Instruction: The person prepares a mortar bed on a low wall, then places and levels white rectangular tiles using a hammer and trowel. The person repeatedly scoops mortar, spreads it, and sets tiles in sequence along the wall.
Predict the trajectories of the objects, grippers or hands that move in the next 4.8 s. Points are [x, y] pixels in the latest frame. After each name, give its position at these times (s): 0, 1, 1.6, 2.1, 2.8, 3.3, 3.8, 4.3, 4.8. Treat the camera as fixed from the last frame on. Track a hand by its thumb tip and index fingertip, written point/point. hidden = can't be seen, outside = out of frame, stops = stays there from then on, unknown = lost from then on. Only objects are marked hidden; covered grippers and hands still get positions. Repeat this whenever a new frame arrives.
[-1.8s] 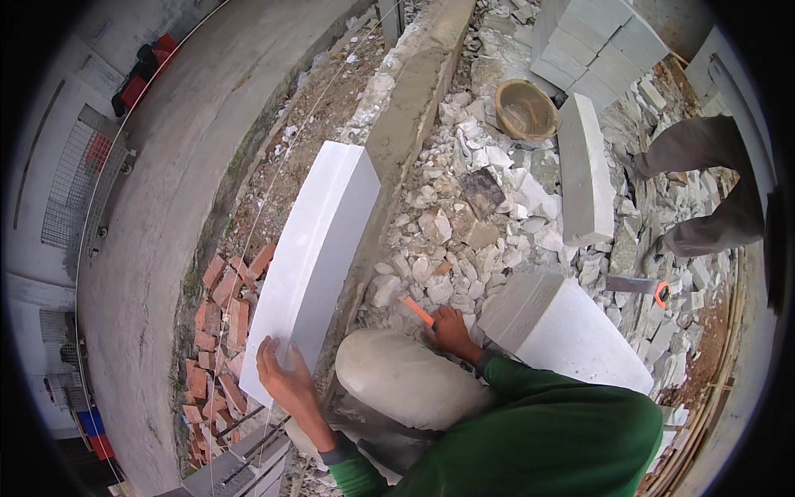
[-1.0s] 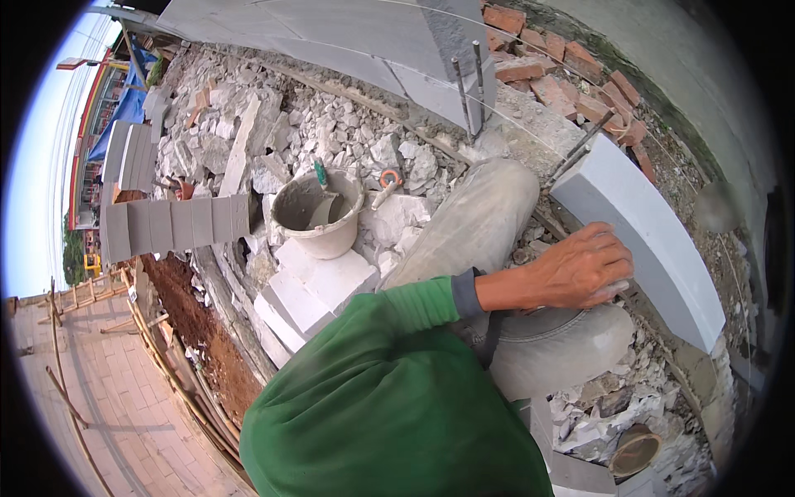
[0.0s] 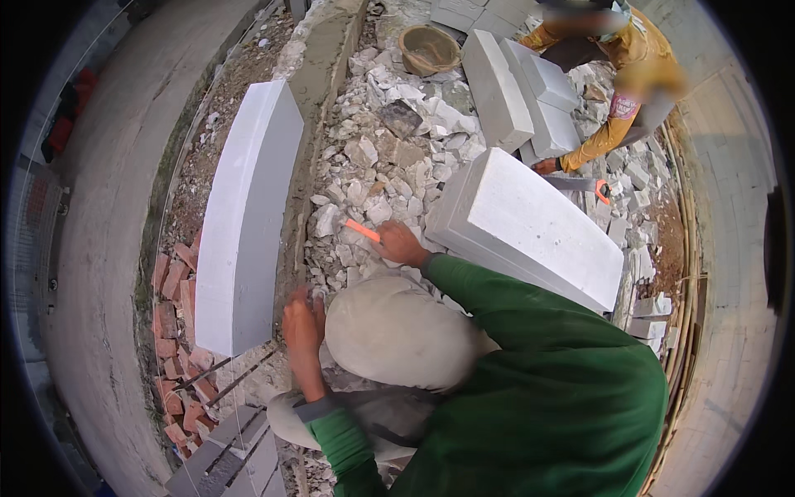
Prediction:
left hand: [315, 304]/[309, 292] [356, 310]/[347, 294] [349, 291]/[341, 280] [358, 286]/[351, 281] [359, 286]/[353, 282] [361, 287]/[354, 282] [360, 288]/[349, 284] stops

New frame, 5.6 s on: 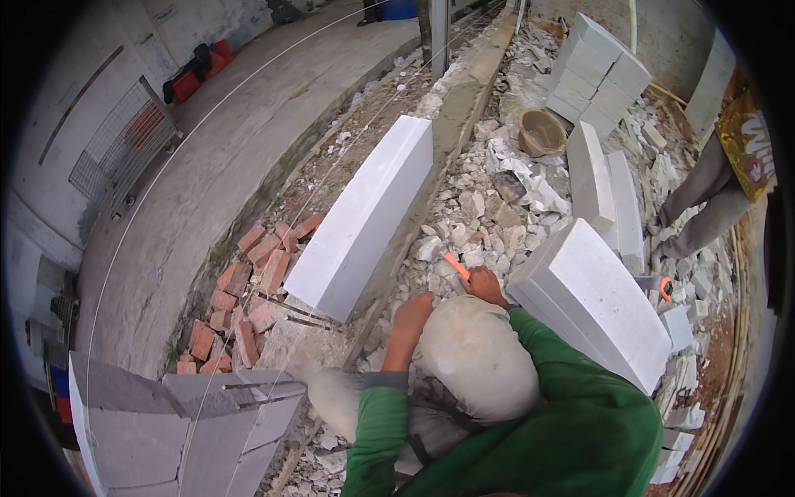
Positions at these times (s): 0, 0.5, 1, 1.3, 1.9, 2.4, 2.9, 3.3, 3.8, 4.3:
green-handled trowel: outside outside outside outside outside outside outside [392, 453] [446, 357] [432, 300]
left hand: [432, 308]/[430, 305] [434, 308]/[429, 305] [435, 307]/[432, 304] [441, 307]/[438, 303] [414, 272]/[407, 270] outside outside [328, 444]/[317, 434] [410, 371]/[414, 354] [437, 369]/[437, 349]
right hand: [460, 279]/[470, 277] [461, 279]/[472, 278] [461, 277]/[473, 275] [465, 274]/[475, 270] [436, 242]/[444, 232] [464, 263]/[473, 255] [456, 277]/[466, 270] [426, 289]/[431, 280] [412, 346]/[418, 366] [448, 325]/[449, 326]

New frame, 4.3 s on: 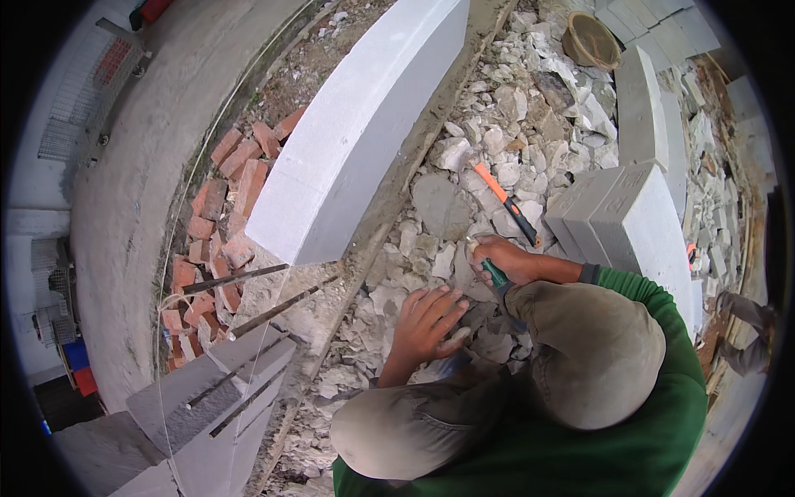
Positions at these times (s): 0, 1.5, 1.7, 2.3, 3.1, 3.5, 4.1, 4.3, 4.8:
green-handled trowel: [457, 226] [406, 227] [403, 234] [398, 247] [452, 222] [490, 186] [504, 184] [501, 183] [507, 157]
left hand: [461, 327]/[465, 304] [336, 435]/[317, 414] [338, 426]/[319, 406] [343, 417]/[327, 400] [347, 271]/[344, 243] [353, 115]/[344, 91] [371, 92]/[343, 73] [366, 99]/[340, 75] [386, 104]/[343, 78]
right hand: [475, 261]/[476, 262] [405, 270]/[406, 266] [399, 280]/[398, 271] [399, 293]/[399, 294] [483, 255]/[487, 257] [504, 225]/[506, 228] [519, 222]/[519, 223] [518, 220]/[517, 221] [518, 202]/[514, 200]

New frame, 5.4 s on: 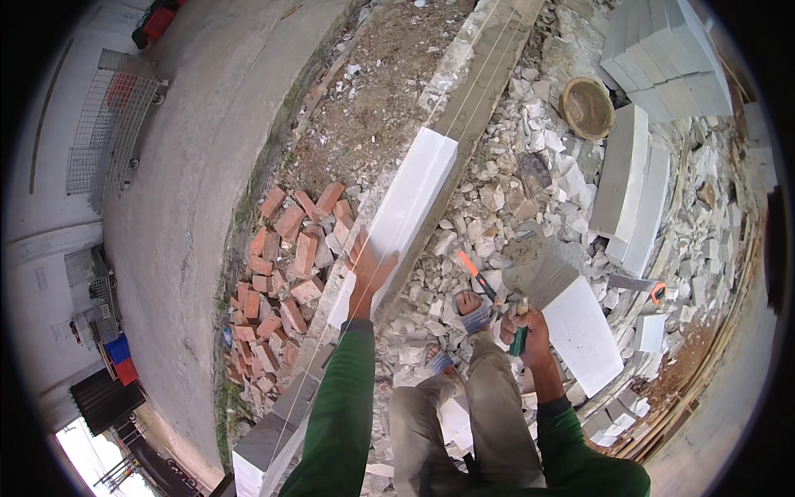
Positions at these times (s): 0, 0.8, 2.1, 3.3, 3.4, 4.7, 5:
green-handled trowel: [524, 286] [539, 321] [559, 363] [559, 385] [559, 395] [538, 432] [571, 417]
left hand: [397, 258]/[360, 229] [414, 263]/[376, 233] [428, 288]/[395, 280] [280, 445]/[268, 457] [282, 443]/[270, 457] [269, 446]/[265, 426] [234, 390]/[227, 390]
right hand: [516, 320]/[514, 314] [545, 358]/[546, 364] [560, 388]/[564, 397] [557, 407]/[564, 421] [554, 412]/[561, 425] [514, 438]/[510, 438] [549, 431]/[543, 437]

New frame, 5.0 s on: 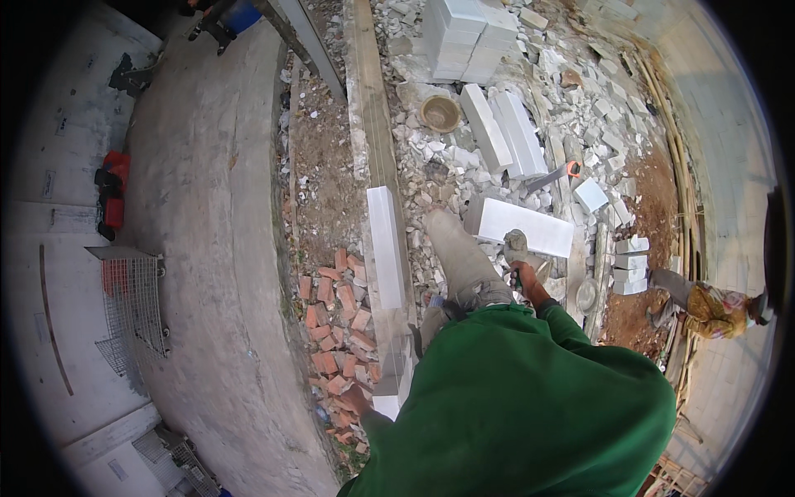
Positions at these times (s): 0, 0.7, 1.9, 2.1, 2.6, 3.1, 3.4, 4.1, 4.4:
green-handled trowel: [515, 251] [419, 135] [380, 117] [375, 112] [382, 169] [381, 138] [383, 159] [386, 164] [377, 127]
left hand: [353, 381]/[349, 389] [452, 212]/[435, 213] [454, 193]/[441, 201] stops
right hand: [512, 265]/[512, 270] [421, 139]/[421, 145] [390, 123]/[391, 123] [382, 119]/[386, 120] [394, 172]/[399, 174] [391, 142]/[399, 144] [390, 159]/[401, 162] [400, 167]/[402, 167] [386, 129]/[392, 129]

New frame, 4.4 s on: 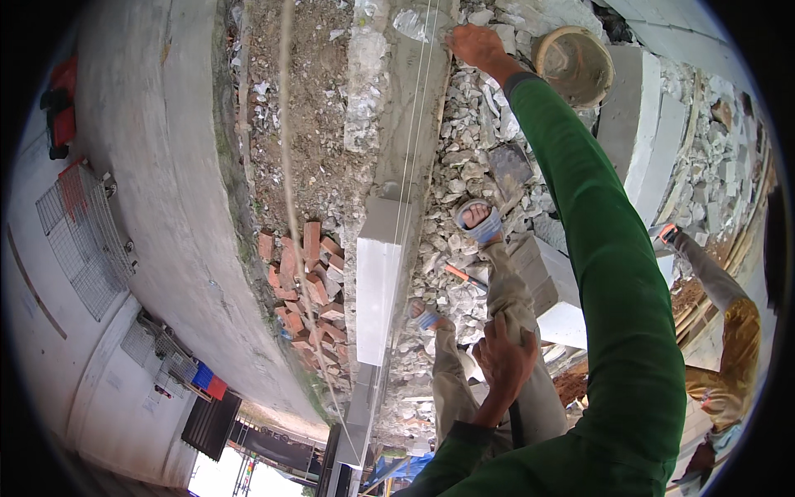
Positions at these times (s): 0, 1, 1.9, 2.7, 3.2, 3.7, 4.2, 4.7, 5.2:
green-handled trowel: [424, 27] [516, 225] [499, 361] [494, 431] [585, 386] [633, 237] [532, 119] [528, 147] [554, 124]
grey mortar bucket: hidden [418, 416] [443, 380] [419, 410] [428, 412] [515, 267] [540, 128] [534, 124] [525, 112]
left hand: [526, 331]/[501, 315] [524, 325]/[507, 312] [463, 367]/[468, 355] [437, 404]/[442, 395] [453, 410]/[457, 402] [508, 306]/[504, 300] [515, 171]/[507, 161] [507, 164]/[494, 157] [518, 178]/[495, 178]
right hand: [445, 42]/[457, 42] [527, 246]/[534, 250] [508, 372]/[515, 372] [492, 437]/[499, 431] [580, 405]/[582, 403] [635, 284]/[641, 271] [559, 142]/[561, 131] [551, 169]/[556, 165] [580, 151]/[580, 145]

